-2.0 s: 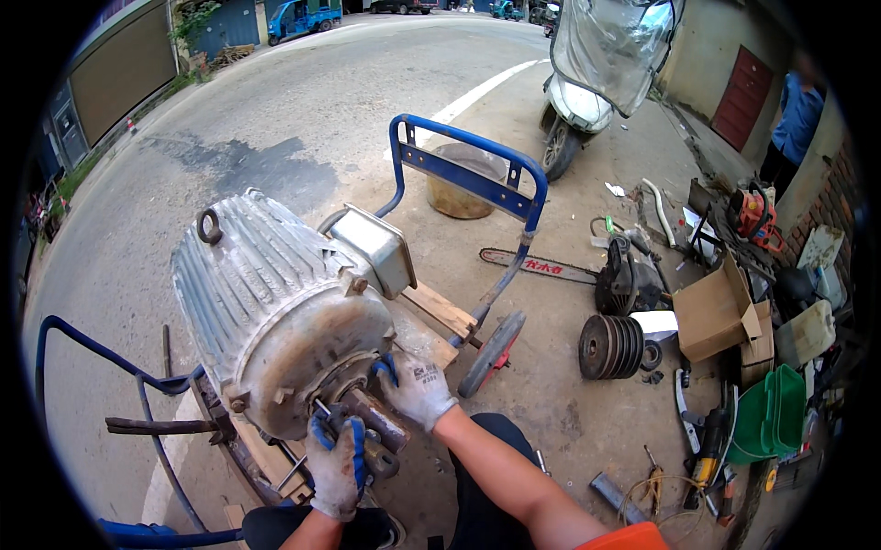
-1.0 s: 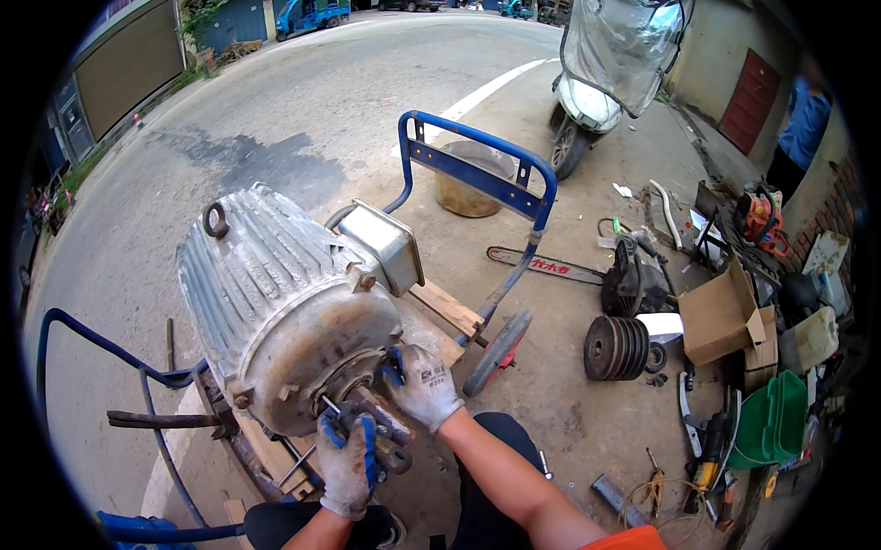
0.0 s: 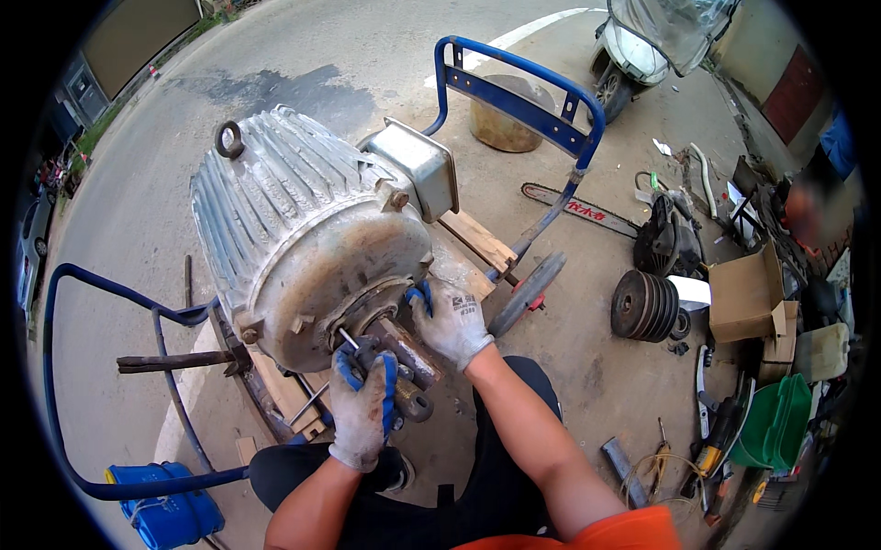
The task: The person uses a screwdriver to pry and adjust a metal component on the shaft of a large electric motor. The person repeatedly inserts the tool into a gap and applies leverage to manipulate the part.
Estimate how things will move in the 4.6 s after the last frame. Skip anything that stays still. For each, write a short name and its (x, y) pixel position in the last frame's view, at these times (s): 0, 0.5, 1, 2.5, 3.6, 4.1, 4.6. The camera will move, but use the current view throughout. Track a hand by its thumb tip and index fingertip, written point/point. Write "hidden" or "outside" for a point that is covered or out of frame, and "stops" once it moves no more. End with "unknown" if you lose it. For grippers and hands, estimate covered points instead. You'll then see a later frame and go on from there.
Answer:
screwdriver with worn yellow-black handle: (398, 386) (399, 389) (385, 376) (397, 365) (418, 353) stops
long dark bolt: hidden (423, 295) (490, 290) (396, 349) (390, 346) hidden hidden
left hand: (380, 361)/(370, 343) (380, 361)/(370, 344) (361, 372)/(362, 361) (428, 393)/(416, 373) (454, 383)/(433, 364) stops
right hand: (413, 301)/(424, 287) (429, 310)/(439, 300) (507, 295)/(496, 280) (447, 373)/(426, 363) (446, 390)/(430, 379) (443, 392)/(430, 381) (442, 397)/(431, 386)

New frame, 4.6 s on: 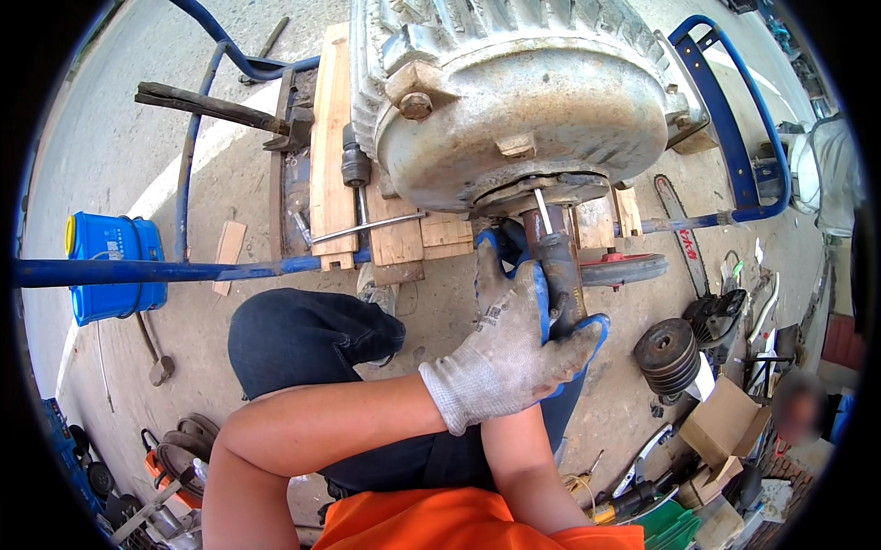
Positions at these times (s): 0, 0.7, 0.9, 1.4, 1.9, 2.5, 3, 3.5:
screwdriver with worn yellow-black handle: (559, 268) (552, 266) (545, 267) (522, 264) (528, 395) (444, 238) (453, 377) (490, 381)
round metal bearing cover: (540, 194) (540, 194) (540, 194) (540, 194) (540, 186) (528, 181) (558, 344) (628, 254)
long dark bolt: hidden hidden (496, 237) (663, 295) hidden hidden hidden hidden
left hand: (597, 335)/(572, 295) (587, 335)/(566, 291) (578, 332)/(567, 288) (478, 210)/(473, 208) (553, 403)/(547, 380) (448, 188)/(460, 214) (491, 364)/(487, 336) (556, 376)/(538, 366)
right hand: (516, 319)/(507, 297) (513, 318)/(508, 297) (506, 296)/(505, 275) (686, 291)/(696, 272) (605, 193)/(581, 203) (595, 172)/(574, 192) (595, 338)/(597, 310) (650, 276)/(647, 273)

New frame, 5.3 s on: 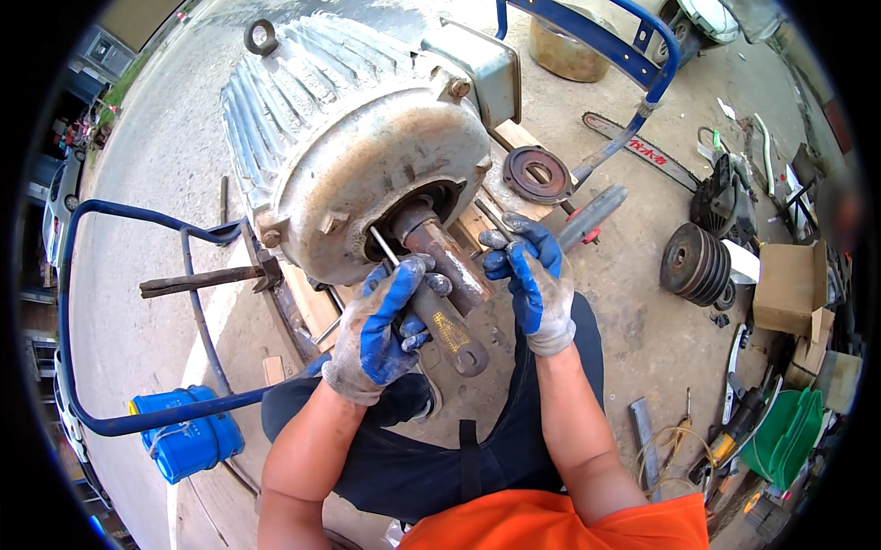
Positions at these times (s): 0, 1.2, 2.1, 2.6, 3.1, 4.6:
screwdriver with worn yellow-black handle: (431, 305) (414, 295) (414, 297) (414, 296) (419, 295) (446, 276)
long dark bolt: (496, 220) (476, 202) (469, 197) (468, 194) (467, 194) hidden
left hand: (417, 298)/(416, 252) (390, 257)/(408, 244) (387, 259)/(406, 247) (388, 260)/(404, 247) (390, 260)/(406, 248) (412, 251)/(425, 252)
right hand: (523, 242)/(511, 222) (485, 224)/(489, 196) (464, 211)/(481, 194) (464, 210)/(476, 192) (461, 208)/(477, 189) (477, 205)/(487, 185)

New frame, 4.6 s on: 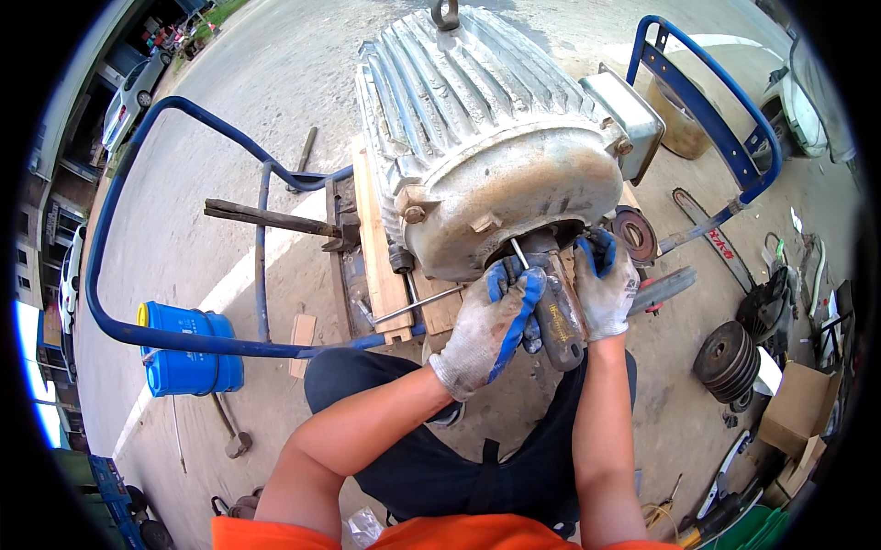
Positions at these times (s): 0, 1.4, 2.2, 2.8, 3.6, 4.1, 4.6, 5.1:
screwdriver with worn yellow-black handle: (548, 305) (540, 313) (545, 333) (539, 331) (531, 315) stops
left hand: (537, 274)/(539, 277) (529, 273)/(537, 270) (540, 297)/(544, 296) (533, 294)/(542, 289) (527, 276)/(532, 273) (525, 277)/(528, 274) (519, 279)/(523, 276) (518, 278)/(522, 275)

